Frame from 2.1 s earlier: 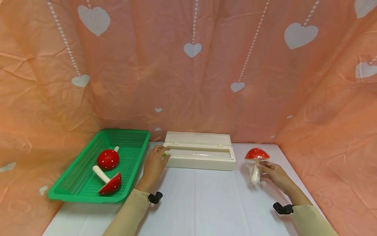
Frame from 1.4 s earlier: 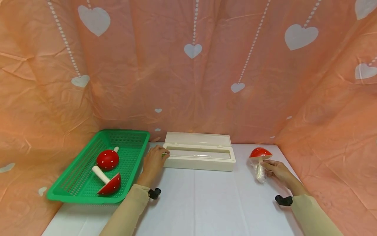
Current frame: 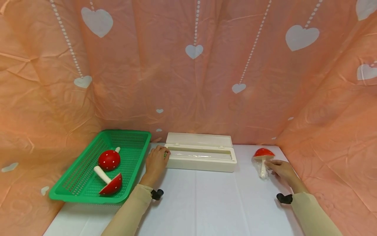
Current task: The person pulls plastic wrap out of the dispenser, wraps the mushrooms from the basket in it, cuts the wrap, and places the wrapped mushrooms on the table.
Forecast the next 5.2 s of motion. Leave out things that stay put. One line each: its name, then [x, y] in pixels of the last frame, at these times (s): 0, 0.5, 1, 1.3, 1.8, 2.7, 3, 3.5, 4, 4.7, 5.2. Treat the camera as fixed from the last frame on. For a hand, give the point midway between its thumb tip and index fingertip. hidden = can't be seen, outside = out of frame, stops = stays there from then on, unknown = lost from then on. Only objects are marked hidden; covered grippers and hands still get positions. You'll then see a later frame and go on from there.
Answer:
clear plastic wrap sheet: [200, 155] [200, 155] [200, 155] [199, 156] [199, 155] [199, 151] [199, 150] [199, 147] [199, 145] [199, 140] [200, 137]
left hand: [167, 153] [167, 153] [167, 152] [167, 152] [167, 151] [167, 144] [167, 142] [167, 138] [167, 133] [166, 125] [165, 119]
right hand: [266, 163] [263, 158] [229, 158] [224, 158] [224, 157] [225, 148] [226, 146] [228, 141] [230, 137] [232, 131] [234, 126]

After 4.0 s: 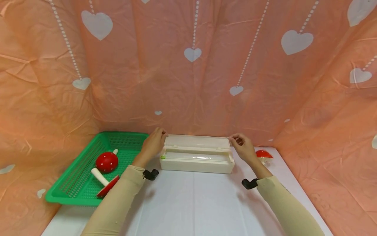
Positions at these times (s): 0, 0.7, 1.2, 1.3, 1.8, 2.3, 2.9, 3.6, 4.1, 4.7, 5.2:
clear plastic wrap sheet: [197, 146] [197, 142] [198, 139] [198, 138] [199, 134] [199, 132] [200, 131] [199, 133] [199, 144] [198, 165] [197, 183]
left hand: [165, 135] [165, 127] [164, 121] [164, 119] [163, 113] [163, 110] [163, 107] [160, 112] [157, 131] [163, 164] [165, 194]
right hand: [227, 139] [230, 133] [232, 127] [232, 126] [234, 121] [235, 117] [237, 115] [238, 122] [240, 141] [234, 171] [226, 204]

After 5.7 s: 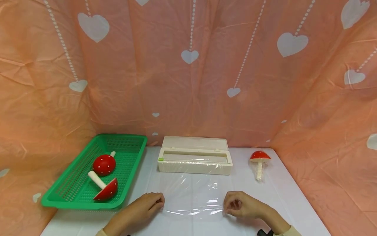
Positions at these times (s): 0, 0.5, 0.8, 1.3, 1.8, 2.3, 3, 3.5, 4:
left hand: [161, 207] [160, 216] [159, 219] [159, 219] [157, 221] [152, 220] [151, 221] [148, 203] [131, 177]

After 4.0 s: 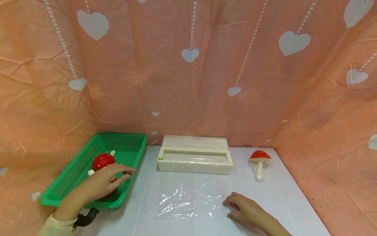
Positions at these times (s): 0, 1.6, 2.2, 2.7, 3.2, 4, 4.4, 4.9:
red-capped toy mushroom: [104, 186] hidden hidden [109, 168] [124, 155] [155, 160] [177, 171] [198, 183]

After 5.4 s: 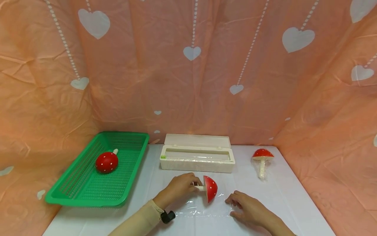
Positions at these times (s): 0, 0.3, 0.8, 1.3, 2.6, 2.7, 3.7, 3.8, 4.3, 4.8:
red-capped toy mushroom: [206, 189] [207, 187] [206, 189] [206, 188] [205, 187] [204, 186] [203, 184] stops
clear plastic wrap sheet: [195, 197] [195, 197] [195, 198] [195, 197] [195, 194] [195, 194] [191, 182] [192, 182] [194, 178] [195, 178]
left hand: [197, 190] [199, 190] [199, 191] [198, 190] [188, 191] [184, 195] [168, 182] [169, 179] [175, 175] [181, 184]
right hand: [226, 211] [226, 211] [227, 217] [225, 205] [211, 185] stops

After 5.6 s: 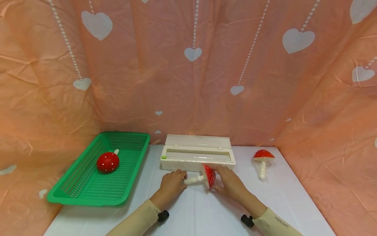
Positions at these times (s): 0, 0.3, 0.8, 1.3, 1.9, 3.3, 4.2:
red-capped toy mushroom: [204, 178] [204, 176] [204, 173] [205, 171] [207, 167] [211, 143] [211, 135]
clear plastic wrap sheet: [196, 176] [196, 175] [197, 171] [198, 169] [198, 165] [202, 148] [202, 140]
left hand: [183, 184] [183, 182] [182, 179] [184, 176] [184, 172] [187, 149] [186, 140]
right hand: [207, 178] [208, 176] [209, 176] [209, 173] [211, 170] [215, 147] [216, 138]

